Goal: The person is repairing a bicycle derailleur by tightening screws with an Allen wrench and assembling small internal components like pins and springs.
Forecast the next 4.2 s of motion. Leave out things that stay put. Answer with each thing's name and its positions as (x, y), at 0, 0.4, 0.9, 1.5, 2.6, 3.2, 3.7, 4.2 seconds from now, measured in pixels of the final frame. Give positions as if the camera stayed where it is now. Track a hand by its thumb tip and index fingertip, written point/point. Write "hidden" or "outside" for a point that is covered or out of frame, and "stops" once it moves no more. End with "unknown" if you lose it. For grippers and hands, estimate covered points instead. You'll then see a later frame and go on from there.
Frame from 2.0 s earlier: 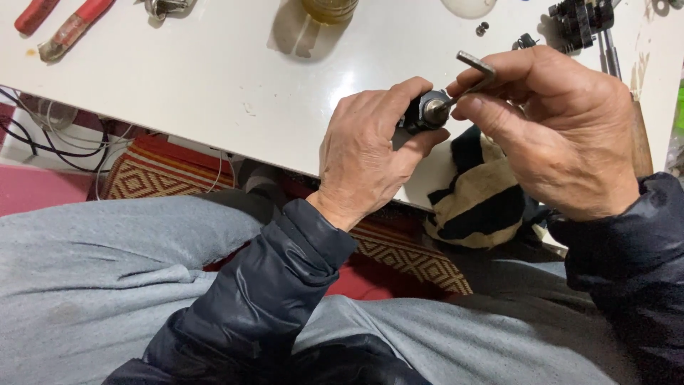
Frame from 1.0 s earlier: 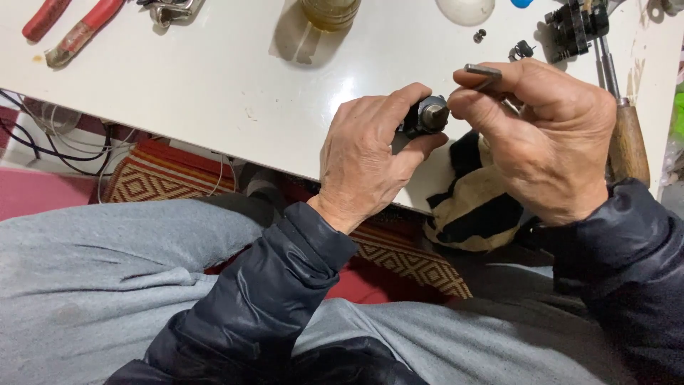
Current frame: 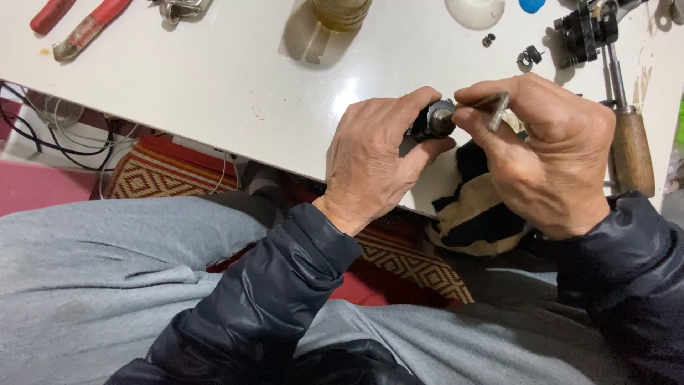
right hand: (462, 114)/(462, 95) (465, 118)/(456, 99) (454, 109)/(472, 110) (469, 114)/(460, 96) (461, 119)/(459, 108) (457, 116)/(457, 102) (449, 115)/(469, 113) (461, 123)/(463, 113)

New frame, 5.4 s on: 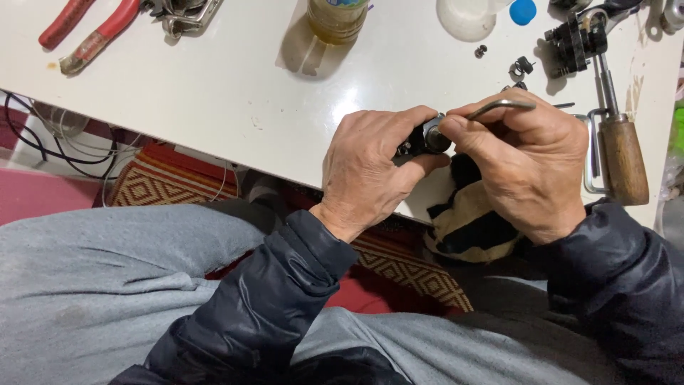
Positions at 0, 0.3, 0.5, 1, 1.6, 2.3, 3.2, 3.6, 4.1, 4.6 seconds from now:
large steel Allen wrench: (489, 106) (531, 87) (502, 110) (478, 136) (467, 131) (454, 177) (426, 148) (419, 107) (443, 90) (464, 95)
left hand: (440, 162)/(439, 118) (442, 159)/(436, 117) (443, 158)/(439, 115) (433, 153)/(436, 105) (437, 155)/(438, 107) (429, 155)/(431, 111) (448, 158)/(436, 117) (439, 160)/(434, 121) (440, 161)/(436, 123) (440, 162)/(440, 121)
right hand: (450, 126)/(452, 124) (495, 112)/(486, 90) (494, 140)/(482, 79) (489, 157)/(462, 123) (507, 107)/(471, 121) (452, 164)/(436, 130) (447, 141)/(442, 130) (437, 114)/(435, 85) (449, 101)/(427, 84) (492, 134)/(457, 110)

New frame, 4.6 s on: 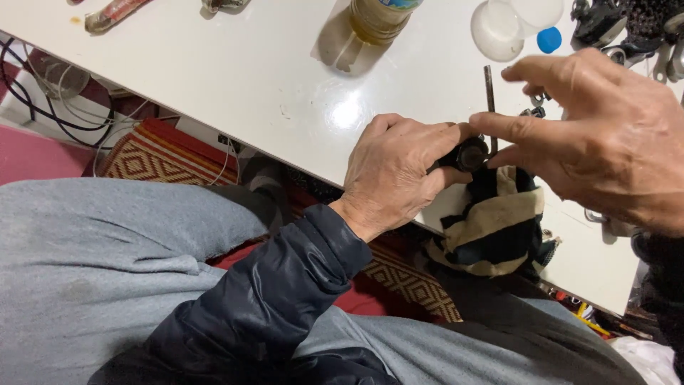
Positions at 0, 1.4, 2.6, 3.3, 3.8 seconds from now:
large steel Allen wrench: (492, 110) (481, 159) (504, 178) (490, 186) (486, 196)
black derailleur body with bolt: (465, 155) (461, 159) (447, 150) (440, 152) (437, 148)
left hand: (462, 173)/(469, 133) (459, 174)/(473, 141) (453, 184)/(473, 127) (451, 188)/(463, 138) (452, 179)/(452, 139)
right hand: (514, 151)/(483, 124) (509, 154)/(498, 141) (501, 176)/(488, 163) (489, 178)/(471, 168) (487, 166)/(467, 187)

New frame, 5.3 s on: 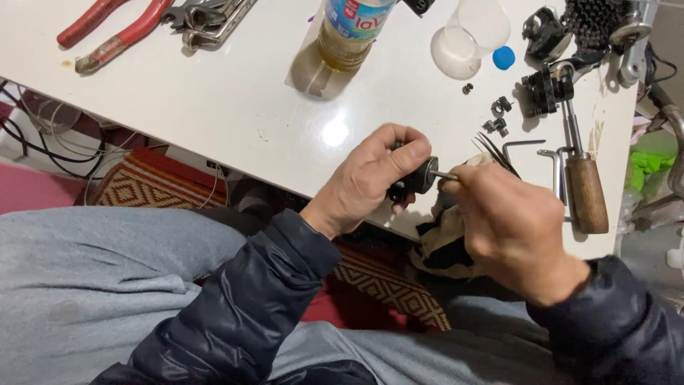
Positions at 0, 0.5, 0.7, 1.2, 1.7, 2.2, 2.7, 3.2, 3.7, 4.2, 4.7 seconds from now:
large steel Allen wrench: (451, 176) (459, 202) (451, 174) (455, 205) (450, 168) (446, 172) (451, 178) (460, 210) (451, 185) (468, 185) (448, 176)
black derailleur body with bolt: (416, 175) (404, 156) (416, 174) (411, 163) (408, 171) (412, 175) (416, 172) (404, 161) (423, 184) (413, 168) (409, 177)
left hand: (420, 147)/(428, 150) (430, 161)/(411, 130) (421, 147)/(428, 146) (421, 152)/(415, 133) (405, 137)/(423, 144) (415, 140)/(426, 150) (424, 158)/(422, 143) (435, 168)/(415, 134) (430, 156)/(435, 163) (414, 144)/(416, 139) (410, 137)/(421, 155)
right hand: (453, 186)/(450, 181) (463, 166)/(442, 188) (454, 183)/(450, 180) (460, 166)/(439, 193) (459, 178)/(449, 163) (459, 169)/(454, 161) (456, 190)/(445, 190) (461, 175)/(445, 196) (440, 204)/(462, 170) (472, 199)/(457, 194) (455, 183)/(449, 169)

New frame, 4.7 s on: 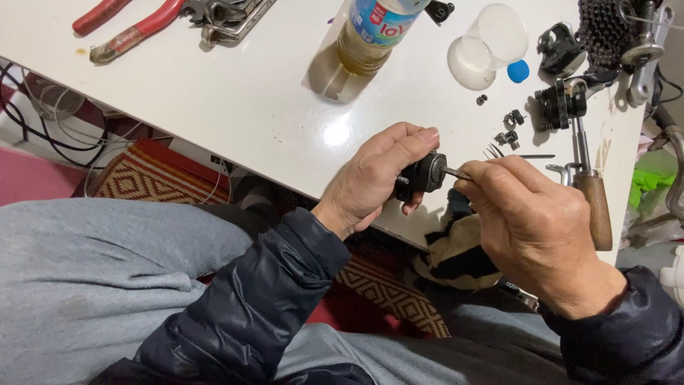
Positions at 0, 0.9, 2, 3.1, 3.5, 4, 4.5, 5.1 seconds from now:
large steel Allen wrench: (462, 175) (459, 207) (457, 183) (453, 177) (452, 178) (451, 167) (460, 186) (466, 214)
black derailleur body with bolt: (422, 175) (417, 159) (429, 178) (418, 168) (422, 175) (421, 161) (431, 184) (419, 157)
left hand: (426, 135)/(435, 154) (441, 152)/(427, 134) (446, 148)/(442, 156) (424, 126)/(436, 143) (435, 134)/(441, 154) (435, 137)/(428, 139) (443, 147)/(445, 170) (445, 150)/(432, 133)
right hand: (468, 183)/(464, 169) (466, 180)/(445, 196) (464, 187)/(471, 167) (460, 181)/(459, 167) (473, 166)/(464, 163) (459, 175)/(446, 197) (468, 183)/(472, 174) (471, 177)/(454, 196)

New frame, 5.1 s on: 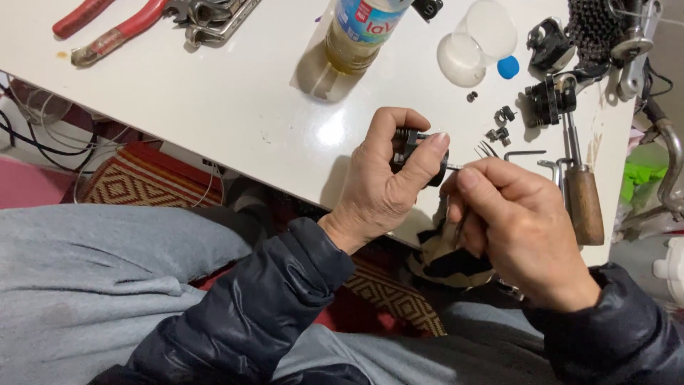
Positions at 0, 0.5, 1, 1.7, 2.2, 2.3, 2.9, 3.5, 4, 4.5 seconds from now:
large steel Allen wrench: (463, 212) (466, 182) (490, 168) (467, 179) (493, 180) (516, 153) (521, 160) (461, 181) (477, 202) (471, 171)
black derailleur body with bolt: (414, 155) (434, 170) (429, 170) (430, 180) (429, 194) (430, 195) (440, 206) (417, 163) (444, 202) (423, 156)
left hand: (439, 148)/(426, 130) (452, 156)/(440, 148) (429, 127)/(442, 143) (439, 142)/(448, 163) (448, 159)/(454, 189) (450, 163)/(457, 190) (459, 173)/(467, 198) (447, 170)/(423, 131) (463, 160)/(458, 190) (445, 148)/(430, 123)
right hand: (467, 175)/(450, 194) (475, 195)/(462, 206) (495, 183)/(476, 173) (475, 183)/(471, 165) (494, 186)/(471, 176) (494, 190)/(470, 176) (501, 205)/(475, 187) (474, 179)/(454, 201) (505, 186)/(488, 186) (489, 174)/(464, 191)

